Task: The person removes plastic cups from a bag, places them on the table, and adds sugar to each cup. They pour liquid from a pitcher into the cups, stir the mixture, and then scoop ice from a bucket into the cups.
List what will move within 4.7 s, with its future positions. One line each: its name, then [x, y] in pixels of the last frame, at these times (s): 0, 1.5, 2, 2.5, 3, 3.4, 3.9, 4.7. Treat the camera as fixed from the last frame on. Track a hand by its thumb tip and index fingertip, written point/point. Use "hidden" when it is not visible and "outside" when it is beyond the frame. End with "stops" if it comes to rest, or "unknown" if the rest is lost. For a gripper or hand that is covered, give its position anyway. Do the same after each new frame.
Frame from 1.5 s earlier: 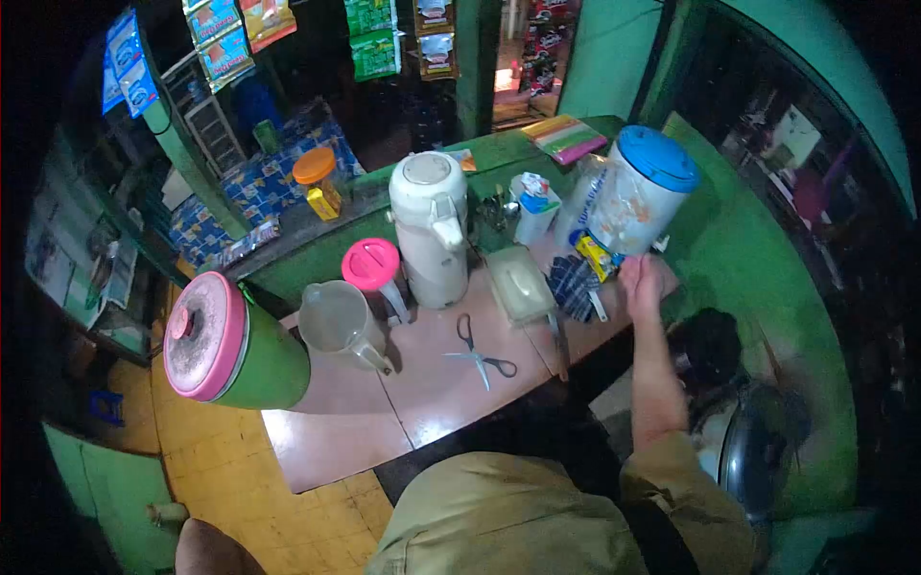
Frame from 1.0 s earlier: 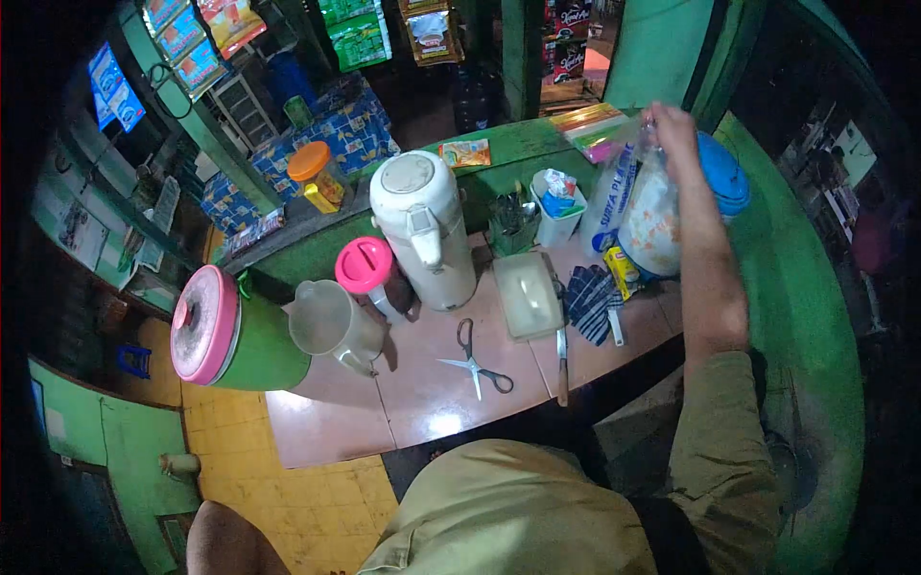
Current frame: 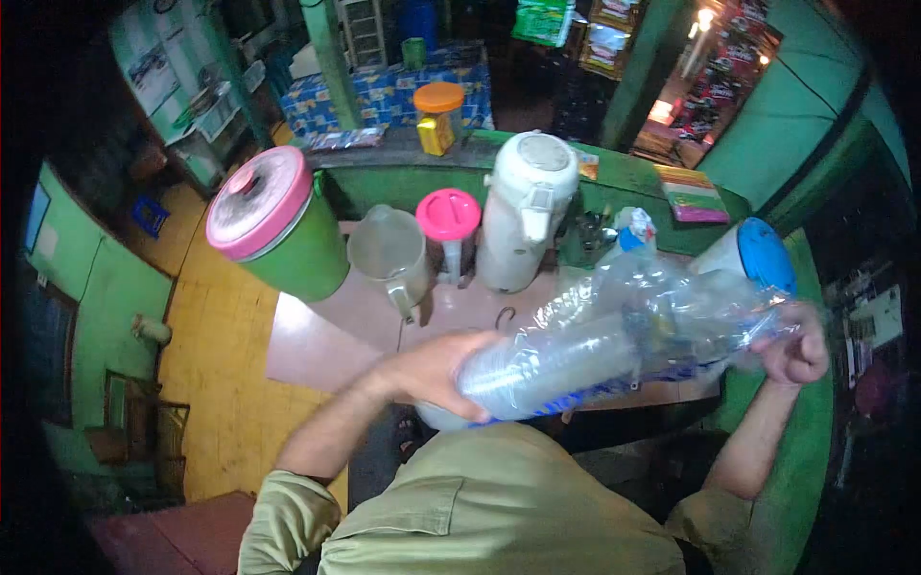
clear plastic bag of cups: [597, 349] [485, 407] [490, 407] [501, 418] [497, 423] [500, 425] [508, 414] [586, 354]
left hand: [488, 420]/[514, 340] [476, 423]/[477, 386] [489, 421]/[493, 377] [488, 423]/[491, 382] [476, 431]/[485, 382] [485, 439]/[478, 384] [454, 435]/[464, 383] [559, 380]/[566, 324]
right hand: [809, 348]/[796, 311] [561, 381]/[556, 371] [566, 402]/[557, 394] [564, 378]/[554, 386] [555, 390]/[549, 391] [560, 447]/[551, 410] [625, 414]/[609, 383] [636, 385]/[643, 338]

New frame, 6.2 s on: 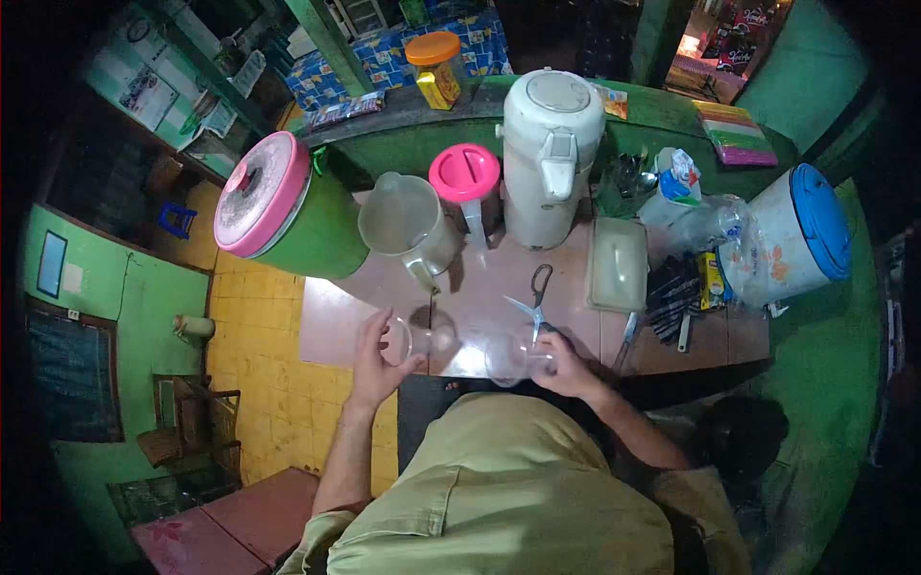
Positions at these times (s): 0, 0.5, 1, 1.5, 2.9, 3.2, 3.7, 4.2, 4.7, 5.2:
clear plastic cup: [515, 356] [473, 333] [477, 333] [477, 333] [465, 339] [481, 335] [566, 311] [566, 293] [563, 299] [563, 300]
translucent sugar container lid: [619, 263] [619, 263] [620, 260] [666, 297] [679, 289] stops
short metal spoon: hidden hidden hidden [618, 271] [617, 271] [617, 279] [617, 272] [619, 271] [568, 288] [621, 267]
left hand: [419, 353]/[392, 307] [420, 350]/[419, 310] [417, 350]/[400, 300] [415, 362]/[377, 341] [482, 362]/[451, 332] [493, 350]/[472, 321] [557, 334]/[548, 295] [559, 315]/[548, 277] [567, 314]/[556, 269] [558, 320]/[553, 282]
right hand: [527, 373]/[530, 337] [488, 348]/[503, 311] [590, 290]/[604, 267] [689, 312]/[693, 303] [627, 249]/[627, 240] [615, 244]/[615, 239] [618, 246]/[619, 241] [647, 240]/[648, 242] [590, 282]/[590, 279] [642, 253]/[646, 253]

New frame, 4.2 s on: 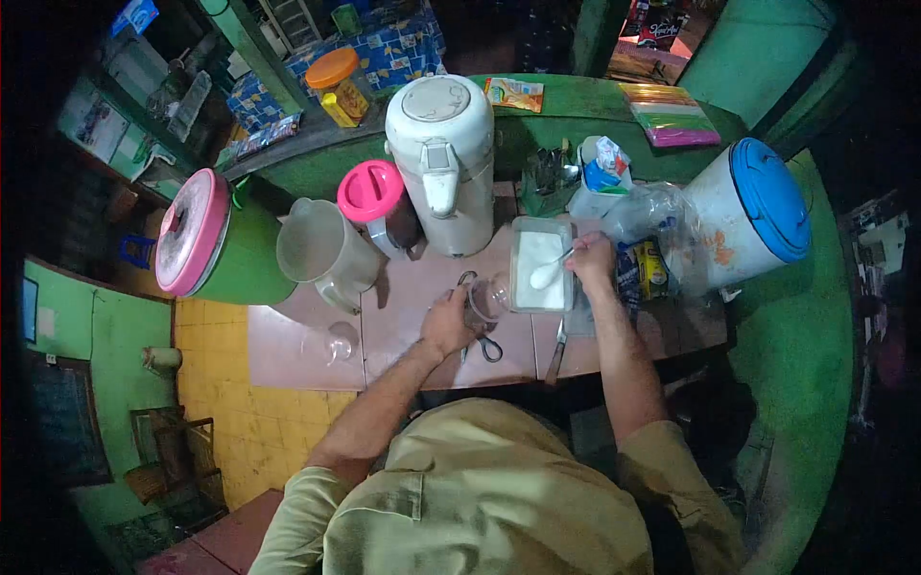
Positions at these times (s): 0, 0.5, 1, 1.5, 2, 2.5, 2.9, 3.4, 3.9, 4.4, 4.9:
clear plastic cup: [488, 300] [483, 306] [483, 309] [481, 314] [402, 315] stops
clear plastic cup: [331, 345] [331, 345] [331, 345] [331, 345] [331, 345] [330, 342] [424, 361] [494, 316] [490, 322] [495, 319] [420, 368]
short metal spoon: [551, 269] [489, 295] [549, 266] [510, 296] [553, 266] [544, 268] [557, 275] [504, 300] [539, 280] [507, 304] [549, 279]
left hand: [480, 323]/[466, 286] [488, 322]/[473, 277] [480, 329]/[471, 291] [484, 333]/[474, 291] [411, 338]/[384, 313] [340, 348]/[307, 335] [435, 380]/[412, 338] [502, 333]/[491, 290] [495, 339]/[484, 297] [503, 339]/[490, 294] [432, 385]/[409, 347]
right hand: [575, 236]/[576, 237] [502, 290]/[502, 286] [565, 251]/[569, 251] [540, 281]/[544, 280] [553, 248]/[557, 244] [548, 248]/[554, 247] [581, 254]/[586, 253] [526, 290]/[530, 289] [561, 263]/[566, 266] [533, 300]/[540, 301] [608, 306]/[618, 305]

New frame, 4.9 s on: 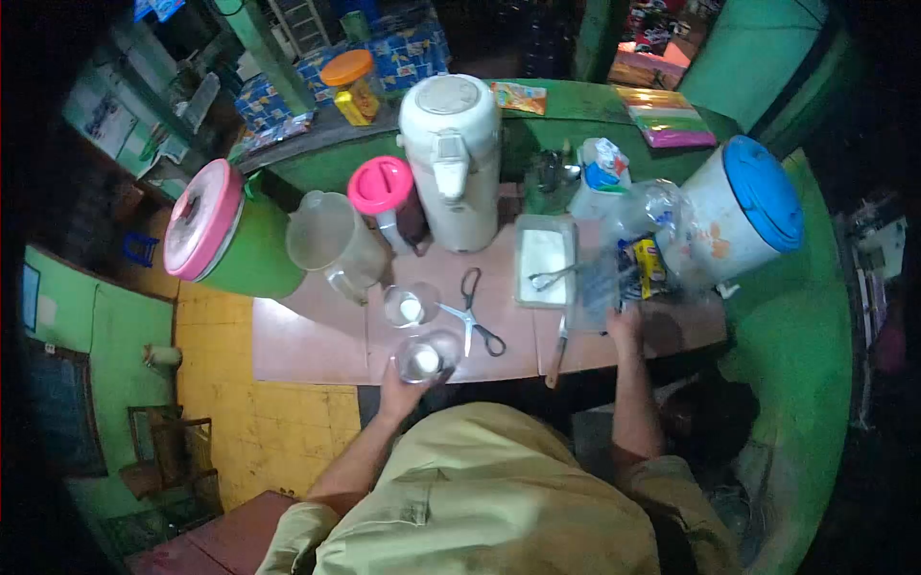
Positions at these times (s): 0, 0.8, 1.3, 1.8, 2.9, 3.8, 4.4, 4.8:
clear plastic cup: [424, 358] [368, 346] stops
translucent sugar container lid: [596, 290] [543, 254] [528, 244] [512, 257] stops
small pitcher with pink lid: [387, 201] [387, 201] [387, 201] [392, 192] [394, 347] [400, 339] [392, 346] [375, 351]
left hand: [436, 376]/[414, 338] [370, 381]/[357, 375] [156, 535]/[123, 519] [121, 403]/[116, 427] [304, 240]/[308, 224] [97, 397]/[106, 404] [100, 339]/[100, 318] [194, 234]/[184, 203]
right hand: [609, 302]/[618, 301] [510, 294]/[524, 277] [485, 262]/[499, 248] [398, 194]/[394, 203] [400, 324]/[417, 356] [385, 298]/[423, 317] [384, 297]/[420, 324] [373, 303]/[401, 337]

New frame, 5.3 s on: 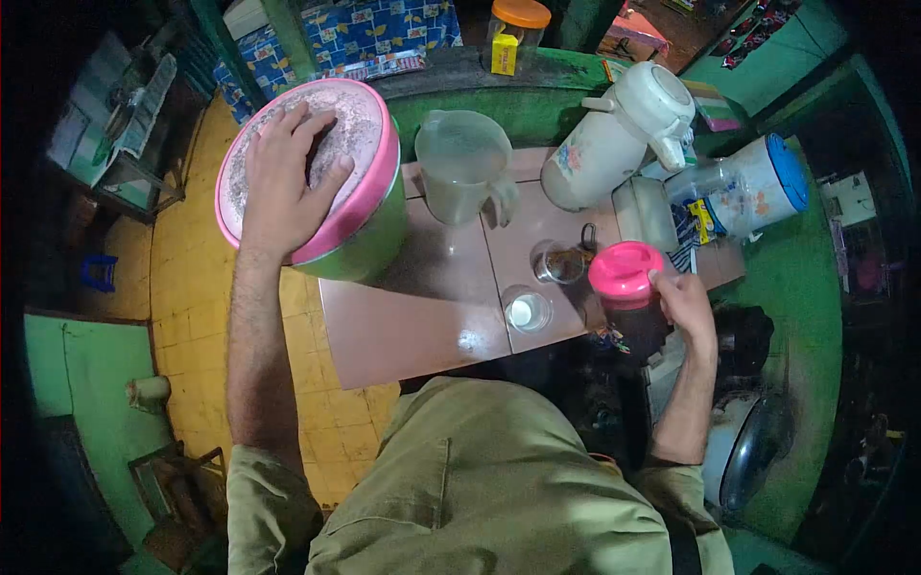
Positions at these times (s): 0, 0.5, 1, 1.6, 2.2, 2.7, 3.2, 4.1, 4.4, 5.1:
small pitcher with pink lid: [632, 293] [622, 323] [598, 337] [598, 335] [599, 335] [608, 337] [678, 195] [541, 161] stops
left hand: [340, 158]/[328, 109] [343, 155]/[329, 112] [339, 155]/[325, 113] [340, 156]/[326, 113] [335, 155]/[326, 112] [334, 157]/[326, 113] [342, 159]/[339, 112] [349, 140]/[343, 117] [346, 140]/[341, 117] [341, 142]/[343, 122]
right hand: [653, 269]/[664, 301] [647, 312]/[657, 335] [600, 321]/[622, 326] [599, 321]/[623, 322] [606, 323]/[628, 333] [631, 334]/[644, 351] [718, 232]/[699, 234] [670, 183]/[663, 190] [668, 119]/[670, 121] [614, 314]/[602, 316]

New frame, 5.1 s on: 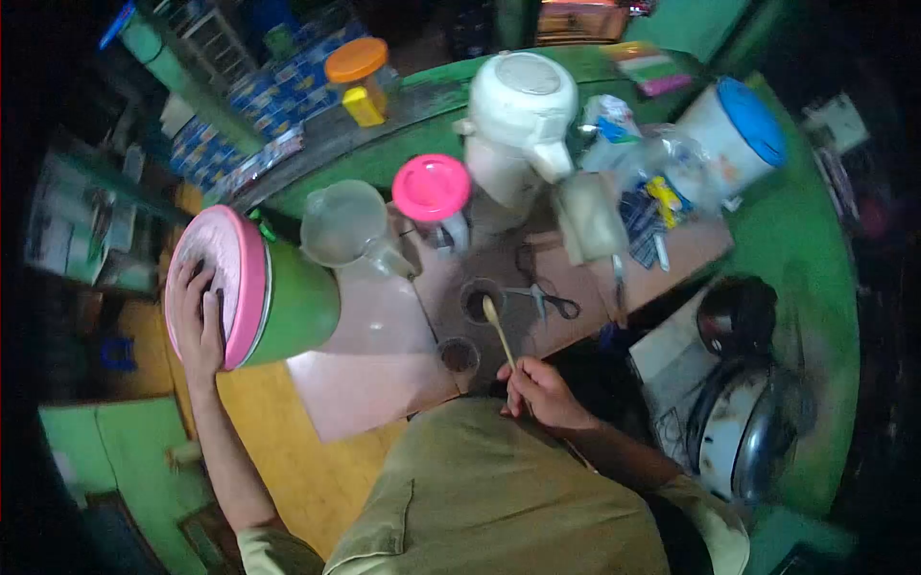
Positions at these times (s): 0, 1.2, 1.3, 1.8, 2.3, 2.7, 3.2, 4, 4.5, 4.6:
long gold stirring spoon: [502, 339] [496, 304] [494, 298] [487, 289] [484, 294] [486, 298] [489, 290] [489, 296] [486, 288] [486, 297]
left hand: [208, 289]/[208, 268] [491, 340]/[490, 316] [491, 337]/[490, 315] [490, 336]/[499, 310] stops
right hand: [519, 363]/[508, 365] [501, 293]/[505, 296] [496, 292]/[497, 296] [484, 274]/[490, 276] stops

